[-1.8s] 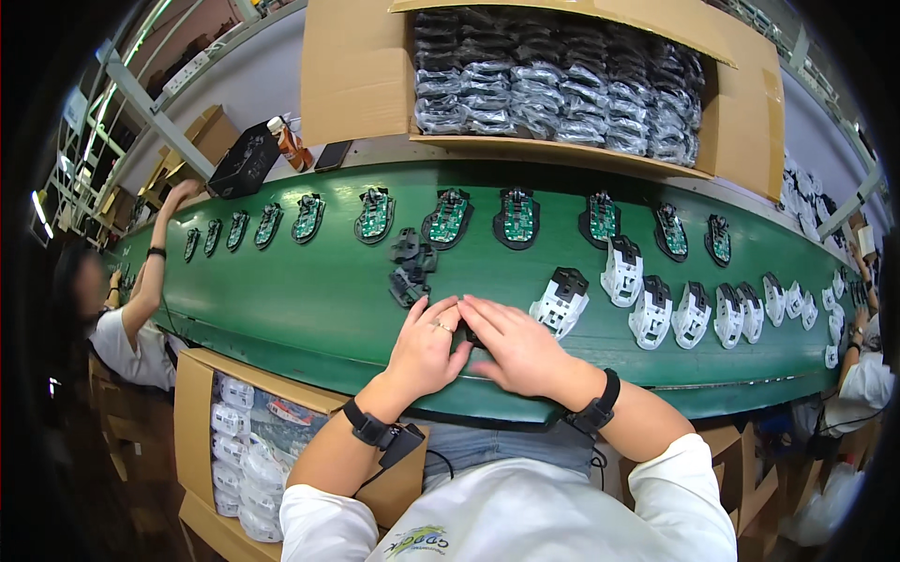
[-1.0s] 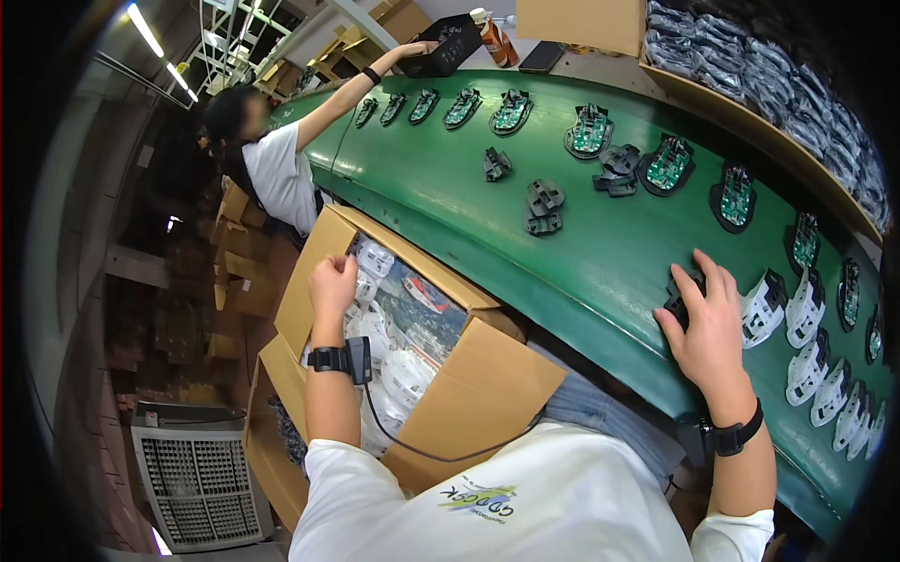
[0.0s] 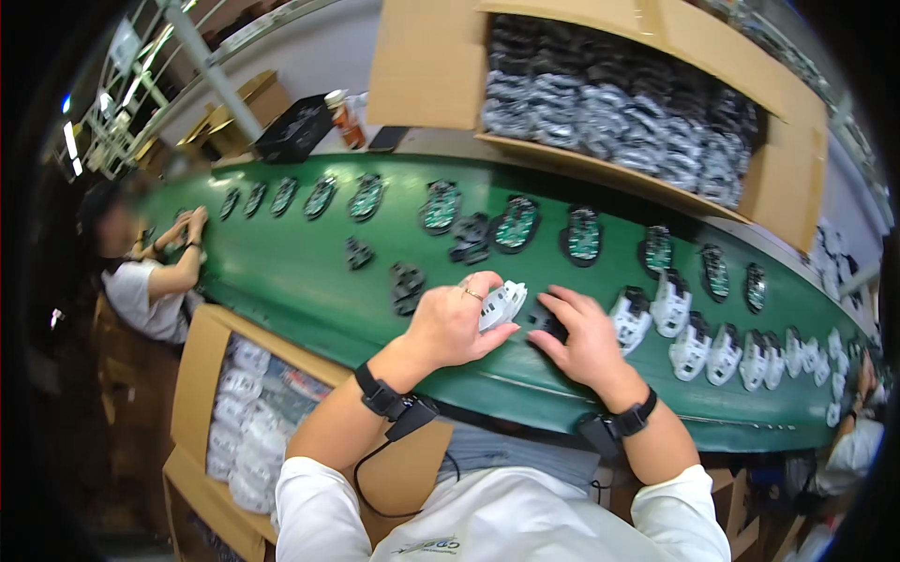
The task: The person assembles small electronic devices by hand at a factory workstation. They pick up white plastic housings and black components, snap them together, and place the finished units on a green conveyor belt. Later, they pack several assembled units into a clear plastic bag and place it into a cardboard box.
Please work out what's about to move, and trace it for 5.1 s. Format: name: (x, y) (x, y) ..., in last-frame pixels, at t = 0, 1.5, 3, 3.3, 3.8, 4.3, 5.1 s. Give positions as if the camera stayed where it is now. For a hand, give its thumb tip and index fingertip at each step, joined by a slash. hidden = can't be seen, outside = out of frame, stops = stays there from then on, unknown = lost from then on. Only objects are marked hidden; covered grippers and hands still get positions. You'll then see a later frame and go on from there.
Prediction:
white mouse housing: (501, 305) (477, 312) (588, 316) stops
white mouse housing: hidden hidden hidden hidden (244, 349) (242, 349) (468, 297)
black plastic button piece: (544, 320) (501, 319) (594, 286) stops
black plastic button piece: (470, 249) (470, 249) (497, 327) (492, 332) (510, 317) (509, 319) (492, 305)
black plastic button piece: (406, 301) (406, 301) (445, 291) (369, 282) (280, 273) stops
black plastic button piece: (406, 278) (406, 278) (416, 273) (353, 266) (279, 260) stops
left hand: (507, 331)/(490, 285) (491, 311)/(488, 306) (437, 316)/(451, 288) (345, 261)/(341, 233) (229, 358)/(226, 355) (246, 365)/(236, 330) (473, 312)/(468, 270)
right hand: (535, 337)/(545, 296) (506, 334)/(507, 318) (489, 352)/(498, 299) (503, 360)/(483, 307) (519, 340)/(513, 296) (517, 340)/(510, 299) (486, 332)/(496, 286)

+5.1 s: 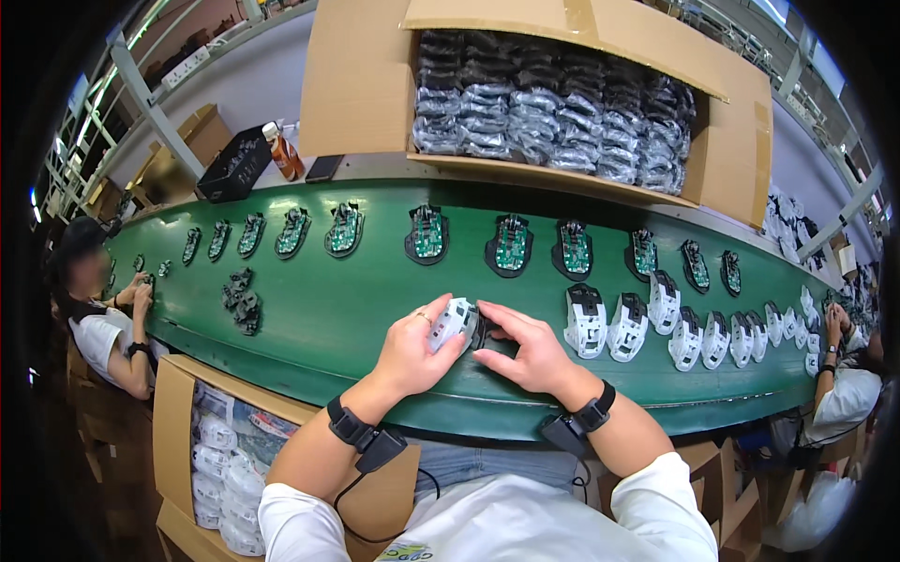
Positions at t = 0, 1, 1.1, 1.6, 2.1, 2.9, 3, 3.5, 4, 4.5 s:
white mouse housing: (453, 325) (455, 335) (451, 338) (510, 313) (547, 313) stops
white mouse housing: hidden hidden hidden hidden hidden hidden hidden (214, 435) (223, 439) (230, 420)
black plastic button piece: (481, 330) (474, 334) (470, 337) (519, 282) (545, 284) stops
black plastic button piece: (454, 251) (454, 251) (454, 251) (460, 304) (466, 354) (480, 340) (477, 344) (472, 365) (464, 360) (460, 348)
black plastic button piece: (247, 319) (247, 319) (247, 319) (247, 319) (281, 310) (363, 343) stops
left hand: (460, 339)/(448, 295) (461, 340)/(462, 312) (454, 345)/(453, 329) (453, 323)/(436, 285) (288, 318)/(281, 298) (318, 342)/(292, 305) (304, 337)/(275, 305) (232, 443)/(198, 420) (226, 433)/(204, 439) (255, 422)/(215, 393)
right hand: (478, 358)/(480, 309) (460, 359)/(467, 320) (470, 353)/(467, 326) (538, 278)/(538, 272) (467, 362)/(455, 342) (454, 357)/(448, 331) (466, 359)/(456, 324) (488, 382)/(477, 335) (467, 380)/(461, 342) (459, 369)/(457, 329)

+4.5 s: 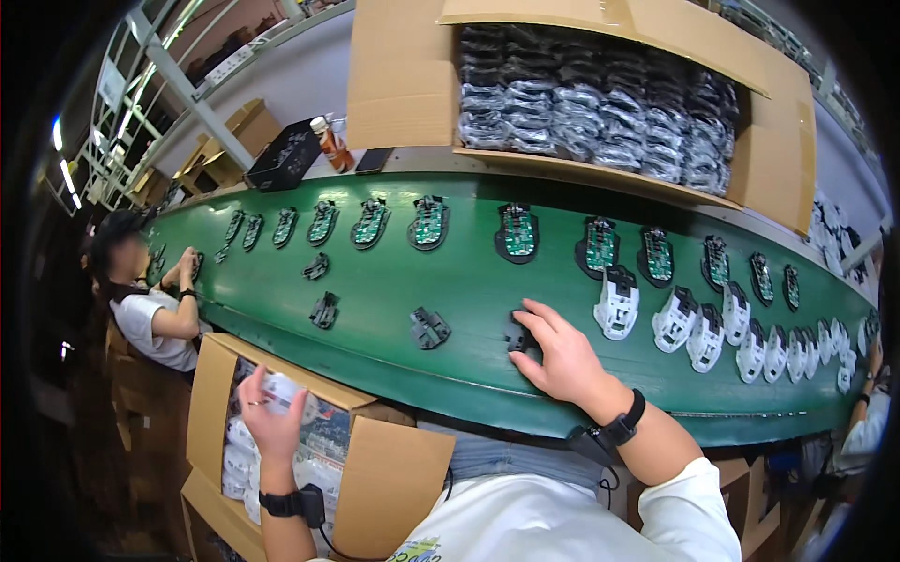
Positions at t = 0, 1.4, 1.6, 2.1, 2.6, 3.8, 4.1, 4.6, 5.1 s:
white mouse housing: (278, 393) (466, 346) (474, 353) (473, 359) (453, 369) (571, 316) stops
white mouse housing: hidden hidden hidden hidden hidden (223, 398) (389, 318) (446, 333) (456, 337)
black plastic button piece: (522, 336) (475, 346) (488, 357) (488, 360) (464, 356) (564, 288) stops
black plastic button piece: (429, 329) (429, 329) (429, 329) (429, 329) (429, 329) (474, 328) (480, 329) (465, 328) (479, 331)
left hand: (303, 395)/(264, 366) (507, 365)/(463, 302) (510, 369)/(463, 297) (498, 367)/(475, 319) (449, 334)/(453, 349) (240, 410)/(225, 394) (396, 331)/(371, 305) (450, 328)/(447, 306) (458, 342)/(454, 319)
right hand: (518, 357)/(520, 316) (485, 370)/(477, 322) (481, 378)/(474, 330) (478, 380)/(480, 345) (469, 366)/(465, 360) (479, 313)/(477, 295) (473, 360)/(470, 315) (462, 352)/(467, 301) (459, 364)/(472, 322)

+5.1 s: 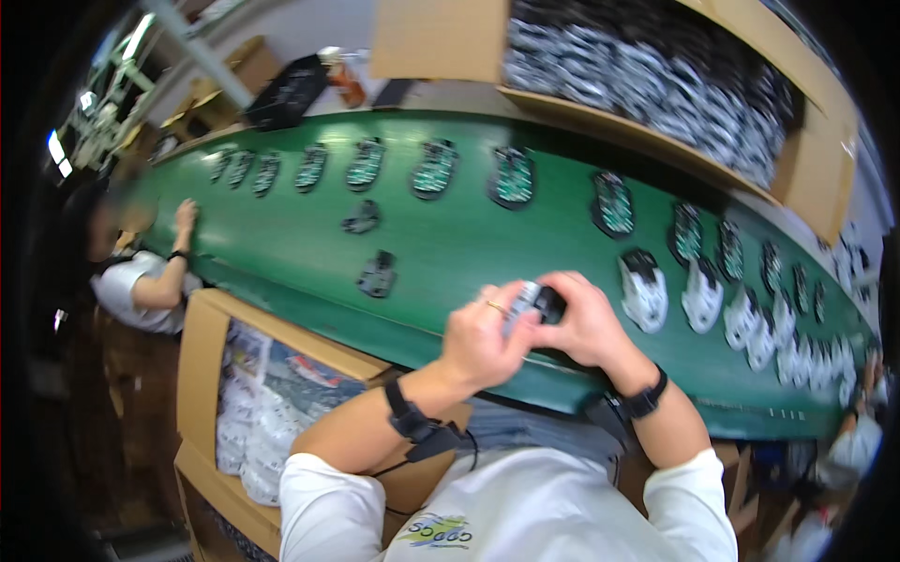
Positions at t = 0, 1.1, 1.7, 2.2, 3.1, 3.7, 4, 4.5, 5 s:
white mouse housing: (522, 308) (622, 284) stops
white mouse housing: hidden hidden hidden (268, 424) (472, 278) (472, 297) (471, 298) (462, 314) (599, 280)
black plastic button piece: (548, 303) (602, 253) stops
black plastic button piece: (377, 274) (377, 274) (517, 320) (523, 309) (534, 289) (494, 288) (497, 290) (469, 295) (524, 275)
black plastic button piece: (361, 218) (361, 218) (361, 218) (361, 218) (361, 218) (361, 218) (361, 218) (361, 218) (443, 275)
left hand: (528, 315)/(523, 287) (415, 265)/(375, 236) (462, 366)/(440, 323) (269, 431)/(246, 430) (462, 287)/(457, 245) (492, 306)/(479, 259) (495, 303)/(479, 269) (459, 271)/(462, 277) (442, 246)/(429, 251)
right hand: (521, 340)/(536, 290) (598, 251)/(601, 235) (532, 311)/(531, 284) (507, 332)/(499, 295) (506, 312)/(524, 257) (491, 323)/(498, 267) (481, 324)/(491, 274) (477, 299)/(472, 300) (510, 294)/(506, 242)

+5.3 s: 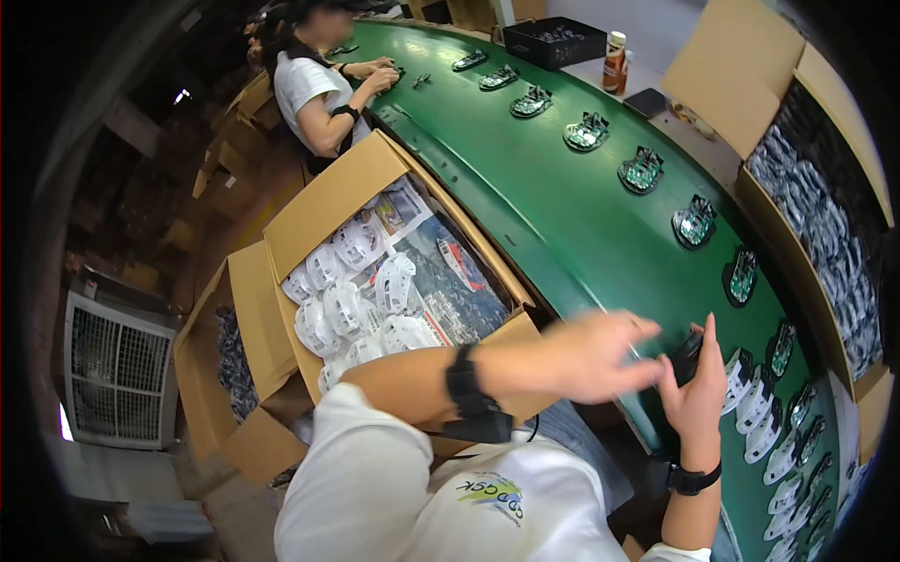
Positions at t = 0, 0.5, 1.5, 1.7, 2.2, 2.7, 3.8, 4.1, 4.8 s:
white mouse housing: hidden hidden (663, 295) (669, 305) (661, 309) (659, 299) (713, 353) stops
black plastic button piece: (731, 353) (763, 367) stops
black plastic button piece: (685, 357) (685, 323) (700, 315) (685, 309) (675, 315) (665, 311) (726, 336) stops
left hand: (641, 354)/(641, 318) (370, 302)/(390, 275) (657, 298)/(661, 266) (669, 302)/(670, 280) (674, 324)/(676, 291) (660, 298)/(658, 295) (797, 196)/(824, 197) (812, 188)/(832, 186) (801, 181)/(811, 187)
right hand: (669, 363)/(711, 317) (675, 339)/(724, 320) (676, 330)/(713, 297) (663, 331)/(700, 296) (644, 332)/(686, 290) (666, 320)/(671, 302) (829, 239)/(837, 195) (836, 224)/(842, 176) (825, 223)/(832, 192)

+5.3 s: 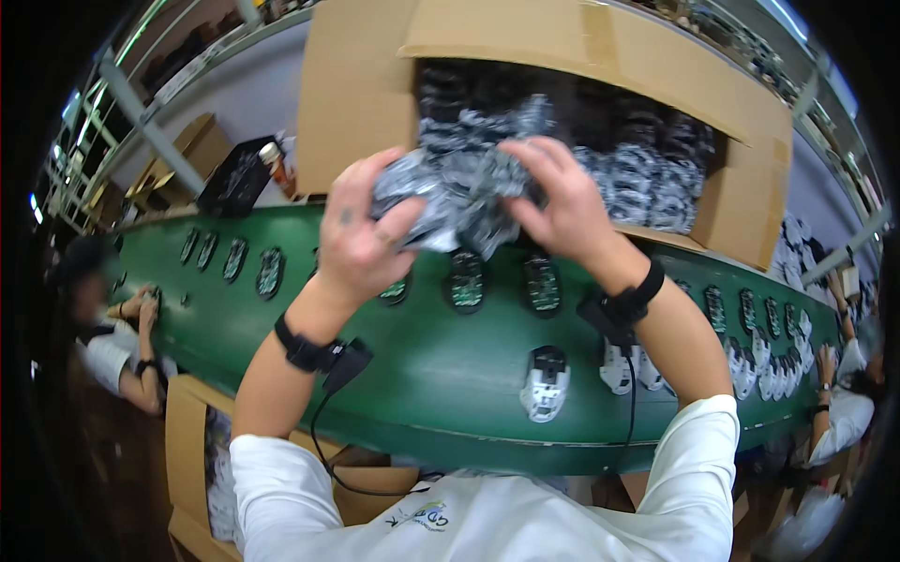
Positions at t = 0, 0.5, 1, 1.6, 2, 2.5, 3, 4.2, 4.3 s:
bunch of bagged black parts: (453, 197) (281, 322) (231, 316) stops
clear bag of black parts: hidden (600, 304) (594, 300) (504, 372) (478, 364) (469, 339) hidden hidden hidden
clear bag of black parts: hidden (441, 277) (441, 277) (441, 277) (420, 296) (447, 355) (397, 342) (305, 307) (310, 299)
left hand: (407, 229)/(416, 206) (233, 309)/(202, 292) (420, 397)/(434, 350) (363, 290)/(357, 257) (406, 311)/(419, 281) (444, 386)/(431, 336) (363, 343)/(375, 344) (265, 293)/(270, 293) (272, 282)/(273, 276)
right hand: (511, 199)/(507, 149) (312, 350)/(285, 299) (600, 307)/(599, 269) (517, 349)/(516, 323) (489, 369)/(488, 332) (477, 343)/(472, 315) (427, 355)/(430, 309) (326, 271)/(328, 266) (338, 262)/(341, 259)

